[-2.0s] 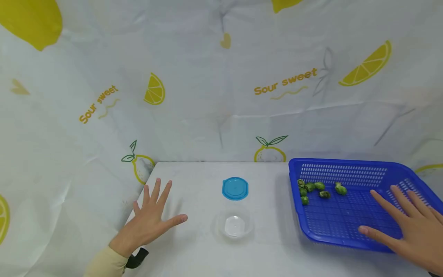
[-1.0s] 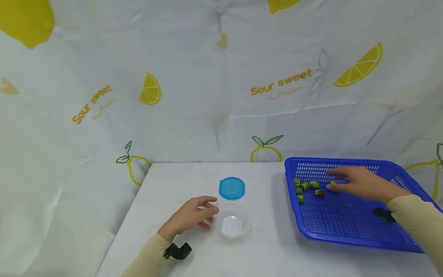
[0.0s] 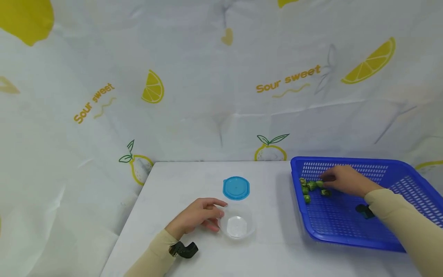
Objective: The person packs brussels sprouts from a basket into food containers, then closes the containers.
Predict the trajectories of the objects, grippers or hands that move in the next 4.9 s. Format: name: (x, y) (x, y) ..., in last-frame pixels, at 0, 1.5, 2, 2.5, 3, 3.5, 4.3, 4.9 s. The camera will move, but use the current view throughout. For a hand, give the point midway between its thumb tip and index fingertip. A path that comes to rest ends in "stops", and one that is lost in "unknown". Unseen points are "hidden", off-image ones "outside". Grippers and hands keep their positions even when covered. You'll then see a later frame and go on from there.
light green brussels sprout: (320, 185) (325, 182) (317, 182) (267, 187) (237, 206) (233, 213) (233, 220) (237, 220)
right hand: (328, 184) (333, 184) (324, 185) (273, 191) (242, 208) (237, 215) (236, 220) (251, 211)

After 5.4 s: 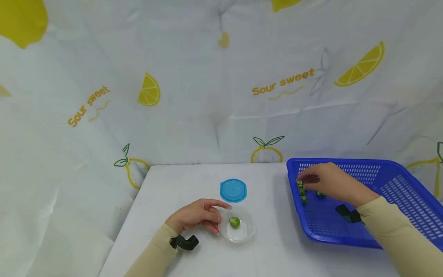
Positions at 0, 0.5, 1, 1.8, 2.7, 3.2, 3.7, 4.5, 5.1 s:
green brussels sprout: (307, 186) (307, 186) (307, 186) (306, 187) (315, 186) (320, 189) (294, 191) (246, 207) (233, 219)
right hand: (305, 186) (315, 185) (315, 186) (314, 187) (322, 188) (325, 191) (298, 195) (251, 210) (239, 222)

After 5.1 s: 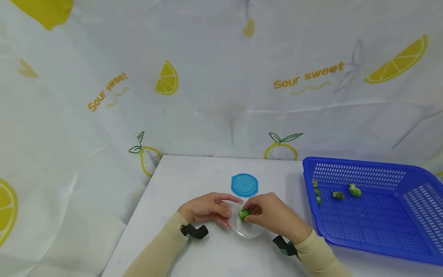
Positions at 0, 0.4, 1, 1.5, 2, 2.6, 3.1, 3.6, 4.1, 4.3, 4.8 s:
green brussels sprout: (244, 214) (243, 218) (241, 228) stops
small green brussels sprout: (317, 192) (317, 192) (317, 192) (317, 192) (317, 192) (317, 192) (317, 192) (318, 192) (318, 191) (319, 191) (331, 192)
right hand: (250, 218) (248, 221) (246, 222) (249, 219) (290, 205) (333, 194) (324, 193) (320, 192) (322, 193) (326, 193) (337, 195)

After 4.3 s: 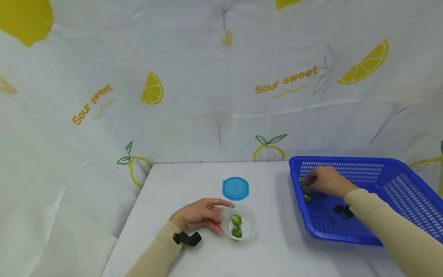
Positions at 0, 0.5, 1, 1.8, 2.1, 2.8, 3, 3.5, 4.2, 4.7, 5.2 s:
small green brussels sprout: (306, 189) (316, 189) (316, 181) (268, 183) (249, 195) (242, 210) (243, 211) (243, 213) (246, 224) stops
right hand: (312, 190) (323, 191) (322, 183) (274, 184) (253, 196) (248, 212) (248, 213) (248, 215) (248, 214) (254, 212) (314, 191)

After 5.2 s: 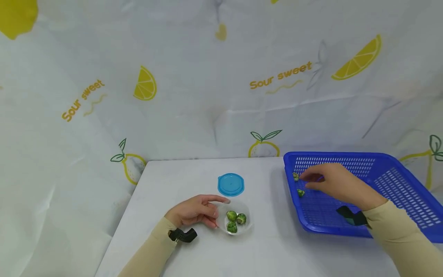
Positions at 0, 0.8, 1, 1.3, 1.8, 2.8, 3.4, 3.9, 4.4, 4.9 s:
dark blemished brussels sprout: (317, 186) (317, 186) (317, 186) (317, 185) (316, 186) (318, 184) (303, 181) (266, 189) (245, 203) (238, 215)
right hand: (308, 186) (327, 185) (327, 187) (326, 188) (326, 188) (325, 185) (308, 183) (271, 191) (249, 206) (243, 217)

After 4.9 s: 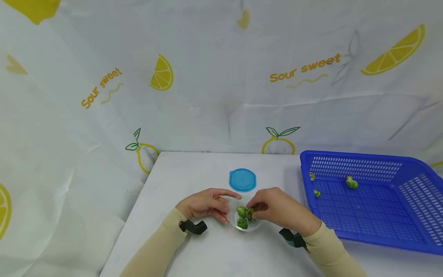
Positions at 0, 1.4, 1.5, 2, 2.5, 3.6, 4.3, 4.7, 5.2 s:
dark blemished brussels sprout: (251, 212) (250, 218) (250, 219) (250, 219) (251, 223) stops
right hand: (255, 215) (254, 222) (254, 222) (255, 220) (295, 198) (366, 185) (359, 186) (361, 186) (356, 184)

